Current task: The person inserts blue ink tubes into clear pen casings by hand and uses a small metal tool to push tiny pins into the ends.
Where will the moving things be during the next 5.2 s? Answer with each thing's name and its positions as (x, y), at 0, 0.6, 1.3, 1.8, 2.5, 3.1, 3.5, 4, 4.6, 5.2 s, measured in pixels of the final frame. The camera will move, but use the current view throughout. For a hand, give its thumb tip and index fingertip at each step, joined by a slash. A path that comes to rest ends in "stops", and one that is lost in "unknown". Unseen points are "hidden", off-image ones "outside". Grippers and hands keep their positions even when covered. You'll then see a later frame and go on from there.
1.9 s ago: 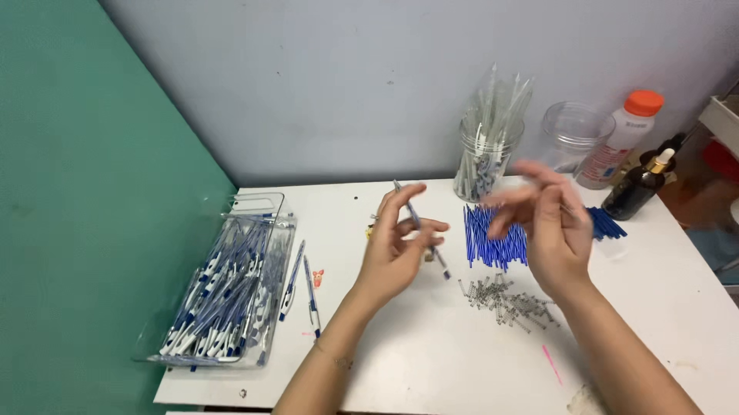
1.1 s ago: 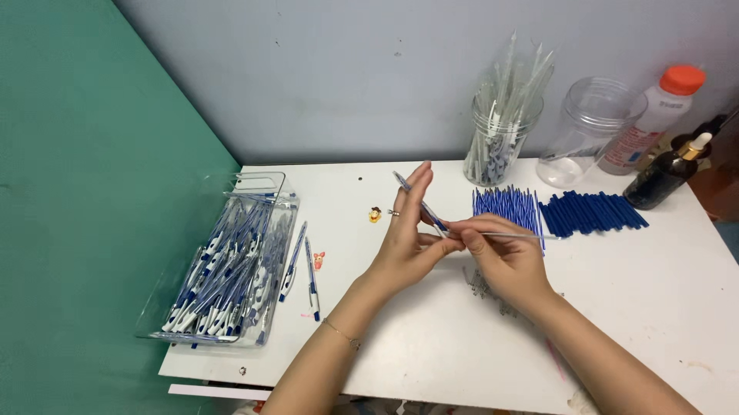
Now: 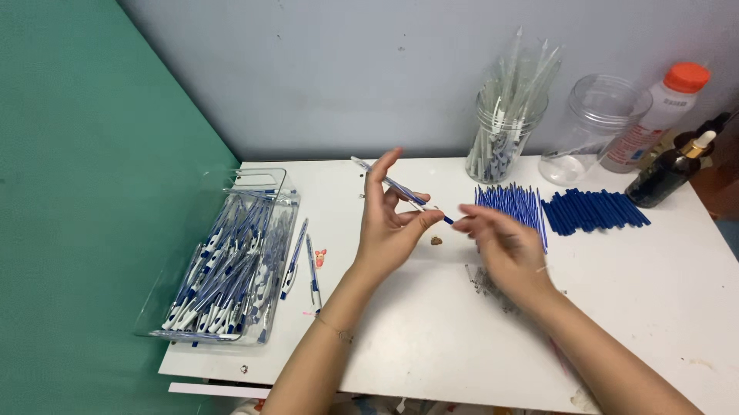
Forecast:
thin metal tool: (512, 252) (489, 259) (521, 241) (525, 235) (531, 226) hidden hidden hidden (593, 203) (688, 115)
clear pen casing with white clip: (395, 187) (389, 184) (358, 178) (424, 200) (461, 230) (445, 224) (449, 225) (440, 211) (453, 214) hidden
blue ink tube: hidden (431, 225) (446, 214) (464, 202) (492, 183) (520, 184) hidden hidden hidden hidden
dark blue pen plunger: (448, 220) (443, 237) (480, 226) (479, 229) (478, 233) (464, 227) (468, 228) hidden hidden hidden
left hand: (441, 214)/(397, 156) (417, 196)/(394, 157) (380, 182)/(356, 155) (446, 223)/(449, 221) (489, 254)/(477, 252) (462, 239)/(455, 242) (466, 241)/(458, 242) (465, 233)/(460, 226) (442, 248)/(456, 245) (379, 219)/(373, 208)
right hand: (474, 225)/(463, 214) (448, 249)/(435, 244) (483, 227)/(469, 237) (537, 209)/(525, 216) (486, 211)/(474, 210) (526, 220)/(527, 226) (515, 215)/(518, 229) (513, 206)/(510, 209) (587, 179)/(595, 181) (704, 41)/(691, 47)

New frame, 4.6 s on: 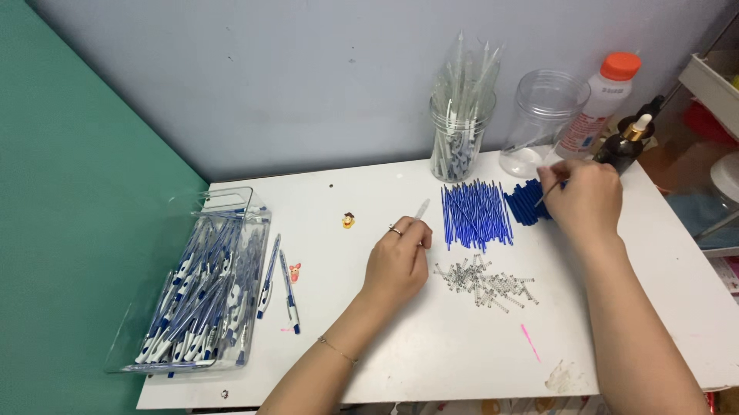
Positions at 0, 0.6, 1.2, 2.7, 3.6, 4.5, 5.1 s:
thin metal tool: (551, 191) (613, 104) (585, 136) (469, 201) (467, 199) (460, 249) (456, 256)
clear pen casing with white clip: (289, 292) (289, 292) (279, 240) (385, 218) (380, 222) (335, 212) (337, 205)
dark blue pen plunger: hidden hidden hidden (438, 260) (438, 262) (418, 243) (406, 231)
left hand: (411, 249)/(423, 246) (349, 228)/(343, 217) (307, 265)/(293, 249) (431, 249)/(402, 192) (433, 247)/(397, 184) (398, 223)/(347, 175) (387, 208)/(338, 173)
right hand: (543, 169)/(550, 170) (615, 37)/(607, 42) (583, 101)/(586, 83) (435, 214)/(432, 218) (438, 210)/(431, 215) (420, 234)/(411, 251) (415, 233)/(411, 246)

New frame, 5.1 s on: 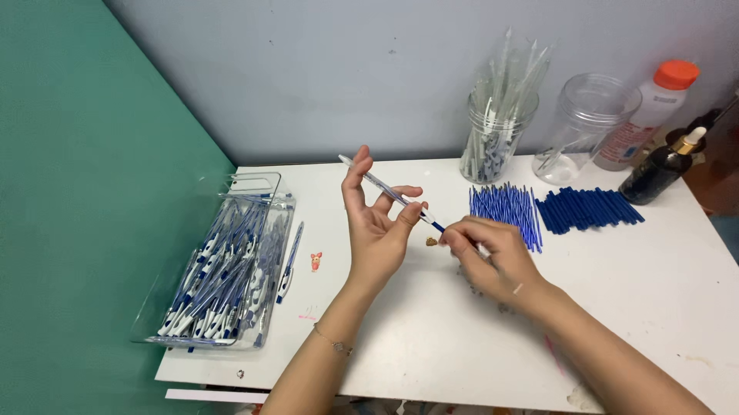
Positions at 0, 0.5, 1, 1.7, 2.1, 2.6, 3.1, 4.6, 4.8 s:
thin metal tool: (487, 257) (472, 270) (470, 260) (494, 262) (505, 248) (562, 212) (515, 229) (594, 205) (605, 184)
clear pen casing with white clip: (388, 190) (397, 192) (402, 195) (354, 181) (398, 189) (447, 238) (443, 218) (470, 245) (473, 249)
blue ink tube: hidden hidden hidden (420, 217) (440, 203) (509, 153) (471, 181) hidden hidden
dark blue pen plunger: (438, 227) (441, 233) (442, 233) (443, 232) (450, 231) (458, 230) (466, 228) hidden hidden
left hand: (420, 202)/(374, 163) (428, 206)/(386, 160) (427, 209)/(396, 165) (384, 185)/(336, 156) (410, 199)/(417, 187) (460, 269)/(449, 270) (471, 245)/(461, 243) (456, 265)/(475, 259) (458, 267)/(479, 264)
right hand: (446, 230)/(440, 243) (436, 238)/(439, 244) (438, 236)/(430, 235) (444, 237)/(434, 236) (463, 225)/(453, 225) (515, 180)/(504, 172) (467, 207)/(457, 211) (591, 194)/(597, 197) (583, 170)/(582, 171)

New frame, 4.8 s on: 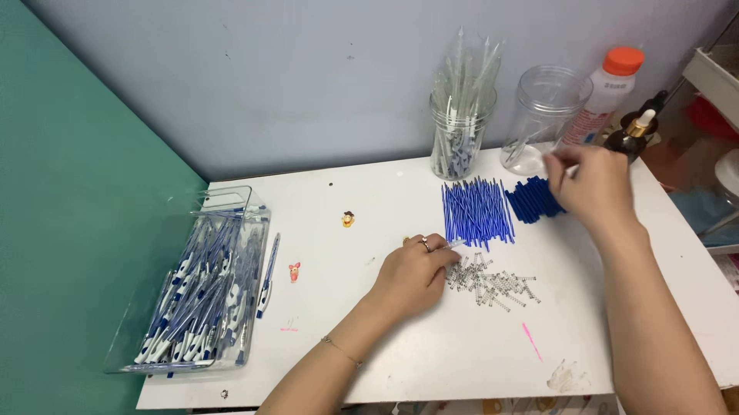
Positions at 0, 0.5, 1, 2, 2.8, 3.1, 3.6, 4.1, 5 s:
thin metal tool: (570, 171) (492, 222) (574, 108) (467, 216) (467, 213) (465, 208) (453, 244) (458, 245) (463, 248)
clear pen casing with white clip: (450, 246) (428, 231) hidden hidden hidden hidden hidden hidden hidden
clear pen casing with white clip: (269, 276) (269, 276) (267, 282) (391, 224) (386, 223) (384, 224) (358, 209) (356, 211) (362, 210)
dark blue pen plunger: hidden hidden hidden (431, 264) (429, 258) (430, 262) (421, 248) (414, 235) hidden
left hand: (437, 264)/(458, 260) (436, 237)/(426, 236) (299, 254)/(280, 239) (384, 200)/(384, 193) (382, 200)/(378, 197) (381, 199)/(377, 197) (351, 189)/(345, 190) (347, 188)/(345, 186) (354, 192)/(356, 183)
right hand: (549, 159)/(548, 159) (444, 206)/(437, 203) (560, 80)/(562, 76) (429, 215)/(415, 220) (424, 221)/(419, 225) (423, 221)/(417, 226) (415, 236)/(410, 230) (417, 244)/(416, 237) (415, 249)/(412, 231)

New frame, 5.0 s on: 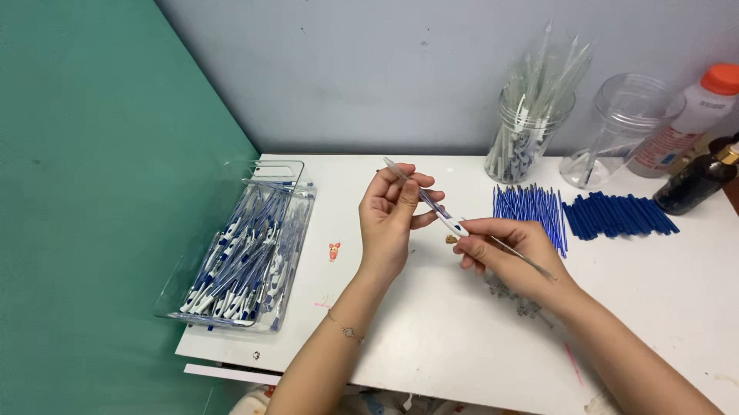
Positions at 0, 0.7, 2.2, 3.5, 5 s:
thin metal tool: (514, 252) (521, 249) (515, 258) (546, 246) hidden
clear pen casing with white clip: (426, 197) (419, 197) (418, 201) (357, 180) (483, 241)
blue ink tube: hidden hidden hidden (457, 211) (515, 202)
left hand: (412, 180)/(413, 171) (403, 175)/(402, 172) (401, 179)/(406, 173) (326, 162)/(329, 156) (490, 251)/(491, 244)
right hand: (462, 245)/(461, 227) (469, 234)/(449, 246) (460, 241)/(449, 265) (487, 232)/(475, 240) (525, 202)/(516, 217)

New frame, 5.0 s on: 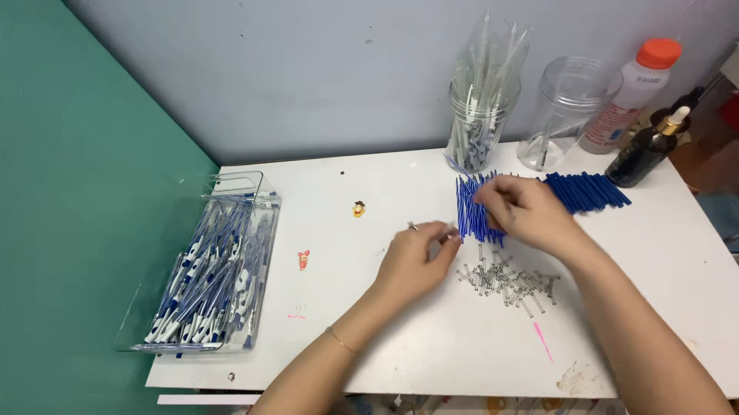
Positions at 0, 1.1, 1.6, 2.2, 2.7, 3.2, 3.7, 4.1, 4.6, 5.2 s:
thin metal tool: hidden hidden (584, 197) (608, 149) (640, 87) (600, 123) (566, 177) (559, 180) stops
clear pen casing with white clip: (447, 234) (428, 229) (472, 249) (451, 235) hidden hidden hidden hidden hidden hidden
bunch of blue and white pens: hidden hidden hidden hidden hidden (213, 280) (216, 273) (208, 257) (176, 249) (256, 179)
left hand: (454, 243)/(456, 236) (459, 233)/(453, 235) (445, 265)/(477, 254) (439, 248)/(445, 223) (333, 190)/(323, 173) (234, 254)/(180, 252) (241, 252)/(188, 234) (218, 239)/(199, 253) (174, 224)/(165, 238) (266, 145)/(254, 148)
right hand: (483, 191)/(476, 206) (460, 199)/(455, 205) (593, 180)/(594, 179) (485, 235)/(464, 201) (661, 28)/(661, 22) (599, 89)/(607, 69) (563, 140)/(564, 124) (553, 146)/(554, 134) stops

